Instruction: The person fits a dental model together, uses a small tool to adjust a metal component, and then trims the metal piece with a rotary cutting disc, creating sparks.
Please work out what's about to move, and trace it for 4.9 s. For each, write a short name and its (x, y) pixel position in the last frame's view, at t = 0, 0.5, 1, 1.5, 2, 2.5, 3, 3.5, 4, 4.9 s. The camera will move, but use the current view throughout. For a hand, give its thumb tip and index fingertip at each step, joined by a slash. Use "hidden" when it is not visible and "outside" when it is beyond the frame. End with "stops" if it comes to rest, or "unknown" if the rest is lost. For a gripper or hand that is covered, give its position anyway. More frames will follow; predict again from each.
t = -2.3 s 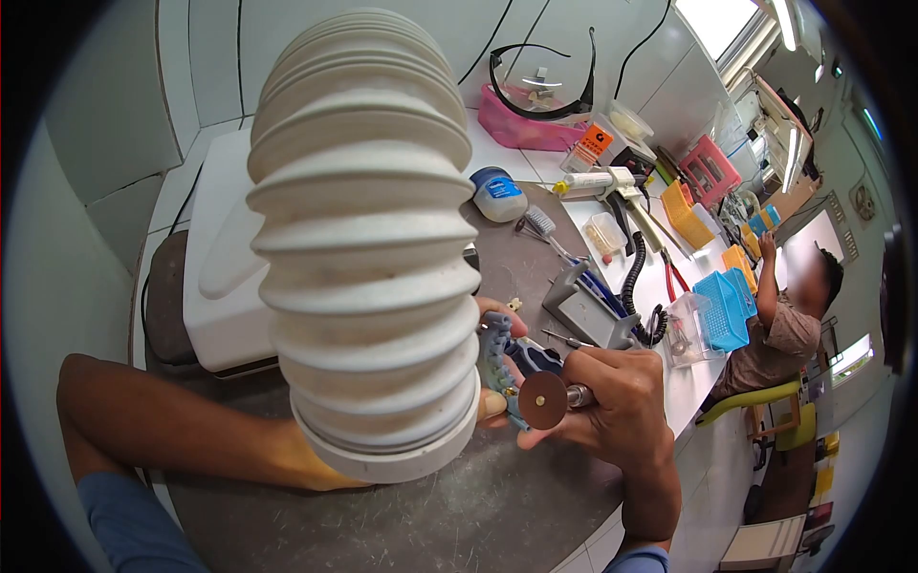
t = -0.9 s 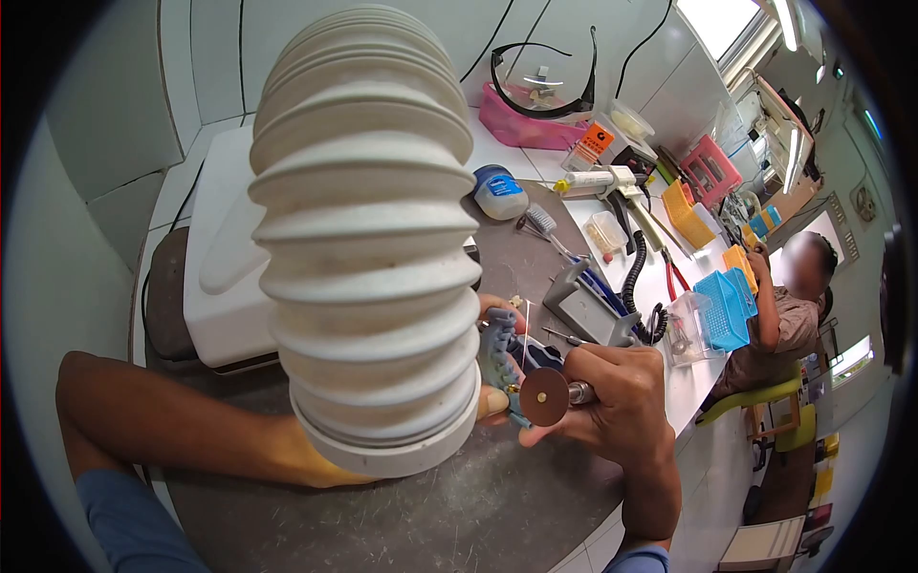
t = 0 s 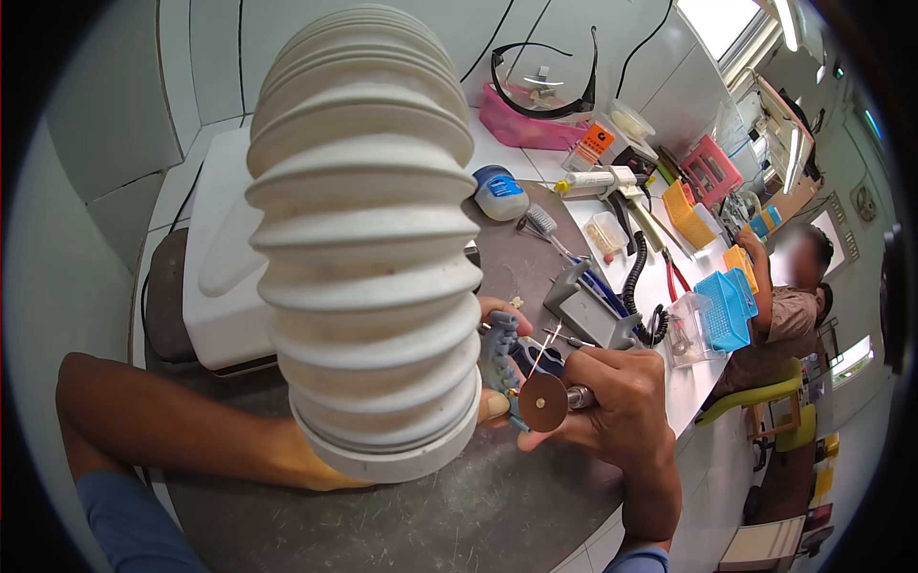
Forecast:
left hand: (480, 429)/(486, 341) (500, 406)/(501, 319) (506, 408)/(509, 321) (507, 406)/(511, 318) (510, 409)/(512, 320) (506, 411)/(510, 322) (503, 409)/(510, 319) (509, 411)/(514, 320) (511, 403)/(513, 317) (487, 408)/(497, 330)

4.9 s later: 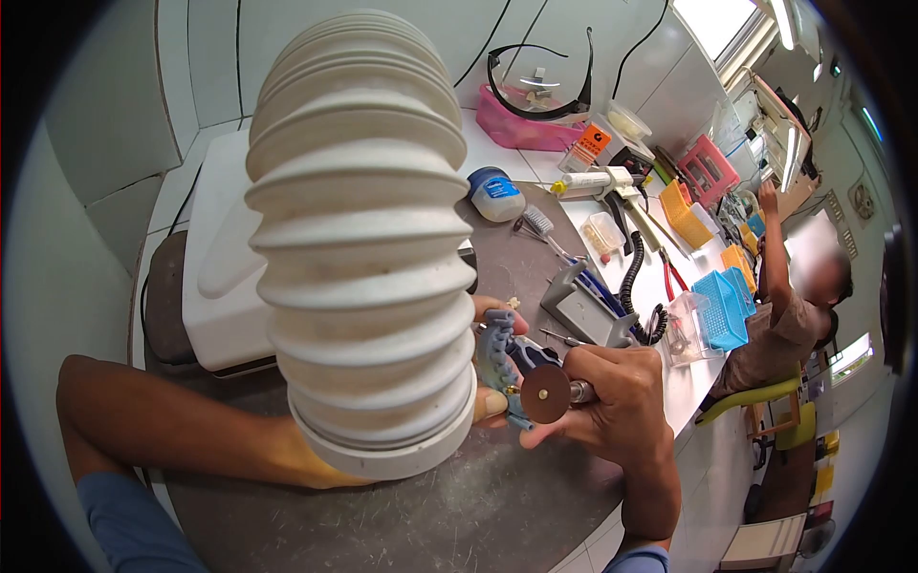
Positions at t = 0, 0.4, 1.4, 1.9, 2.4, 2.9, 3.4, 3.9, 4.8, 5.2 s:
blue dental model with metal abutment: (495, 364) (495, 366) (497, 366) (497, 367) (496, 370) (496, 384) (494, 389) (494, 389) (502, 382) (502, 380)
rotary handpiece with brown cutting disc: (577, 393) (576, 396) (577, 393) (601, 372) (603, 369) (587, 380) (582, 384) (581, 386) (602, 381) (600, 380)
right hand: (508, 446)/(581, 396) (506, 450)/(584, 398) (509, 448)/(586, 396) (524, 418)/(578, 372) (530, 406)/(573, 365) (525, 391)/(586, 382) (525, 392)/(582, 382) (526, 392)/(579, 382) (528, 397)/(585, 381) (533, 388)/(586, 377)

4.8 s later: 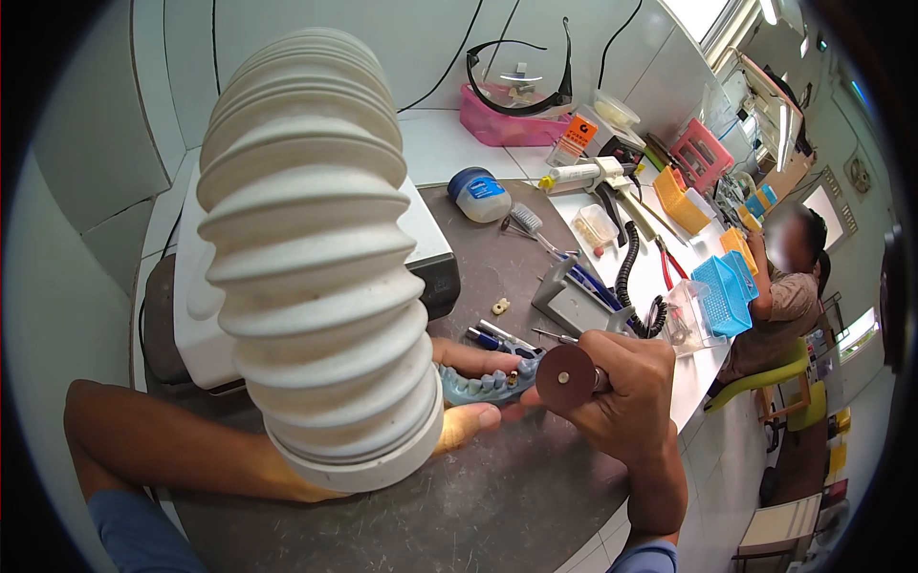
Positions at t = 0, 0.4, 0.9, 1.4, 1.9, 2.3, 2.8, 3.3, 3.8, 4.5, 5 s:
rotary handpiece with brown cutting disc: (595, 380) (593, 379) (624, 409) (628, 394) (616, 414) (590, 397) (568, 405) stops
left hand: (493, 413)/(483, 366) (490, 412)/(498, 362) (484, 407)/(483, 353) (500, 409)/(480, 357) (500, 411)/(488, 346) (491, 407)/(495, 328) (482, 410)/(494, 334) (485, 416)/(497, 336) stops
right hand: (519, 400)/(578, 381) (524, 390)/(578, 377) (528, 415)/(564, 364) (526, 422)/(561, 364) (518, 436)/(562, 375) (511, 444)/(592, 395) (506, 449)/(584, 400) stops

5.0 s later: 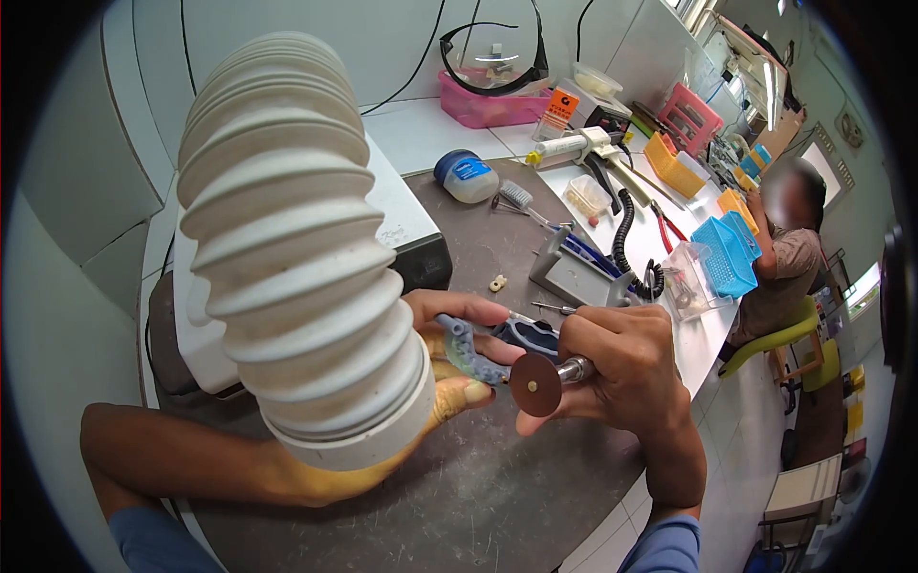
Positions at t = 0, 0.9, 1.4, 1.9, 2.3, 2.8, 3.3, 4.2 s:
left hand: (490, 389)/(496, 309) (483, 386)/(488, 308) (483, 386)/(486, 305) (479, 385)/(482, 309) (490, 388)/(492, 306) (486, 385)/(492, 304) (476, 384)/(476, 307) (485, 391)/(485, 309)

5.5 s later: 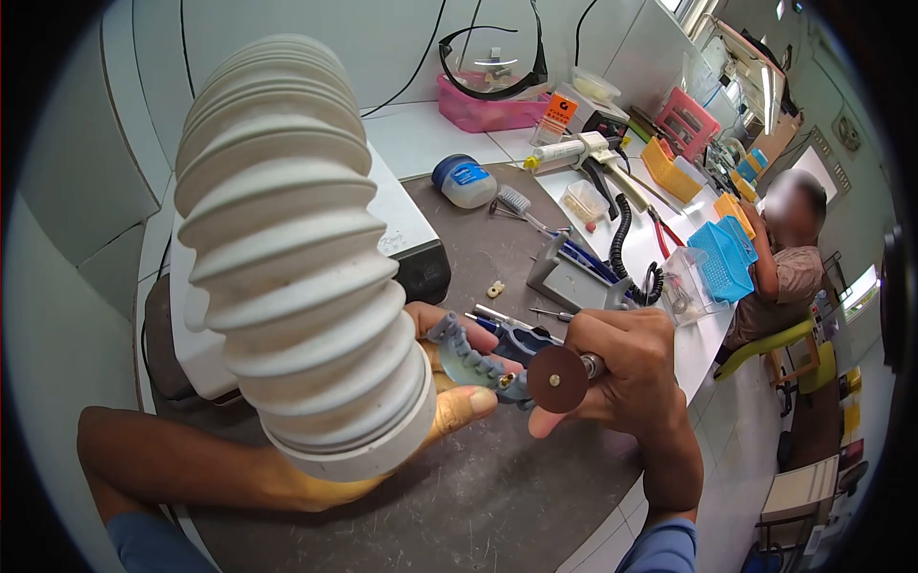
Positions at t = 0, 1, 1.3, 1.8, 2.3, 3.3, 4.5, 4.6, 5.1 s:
blue dental model with metal abutment: (475, 368) (471, 371) (475, 380) (476, 395) stops
rotary handpiece with brown cutting disc: (588, 367) (589, 357) (578, 367) (570, 370) stops
left hand: (483, 397)/(472, 338) (471, 407)/(450, 361) (489, 402)/(466, 361) (483, 420)/(484, 378) (482, 420)/(493, 364) (475, 422)/(474, 381) (479, 424)/(478, 378) (481, 424)/(482, 372) (487, 399)/(502, 379)
right hand: (513, 433)/(589, 368) (521, 393)/(584, 358) (515, 387)/(582, 362) stops

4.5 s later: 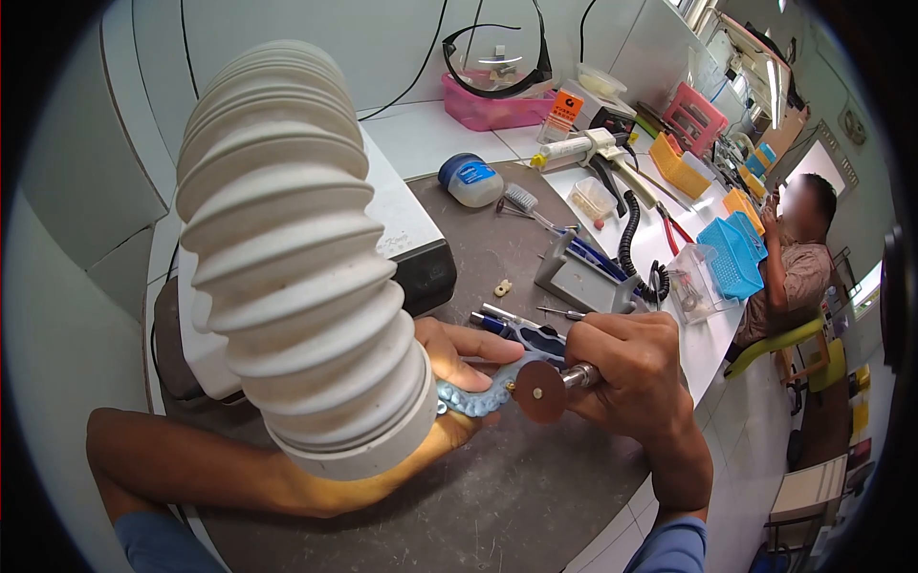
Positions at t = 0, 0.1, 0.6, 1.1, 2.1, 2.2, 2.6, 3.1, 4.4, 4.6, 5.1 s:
left hand: (484, 423)/(483, 377) (487, 423)/(487, 372) (492, 398)/(508, 378) (497, 411)/(512, 387) (491, 411)/(508, 379) (487, 411)/(500, 379) (490, 419)/(506, 381) (490, 427)/(485, 379) (491, 422)/(495, 379) (489, 425)/(494, 378) (485, 429)/(500, 399)

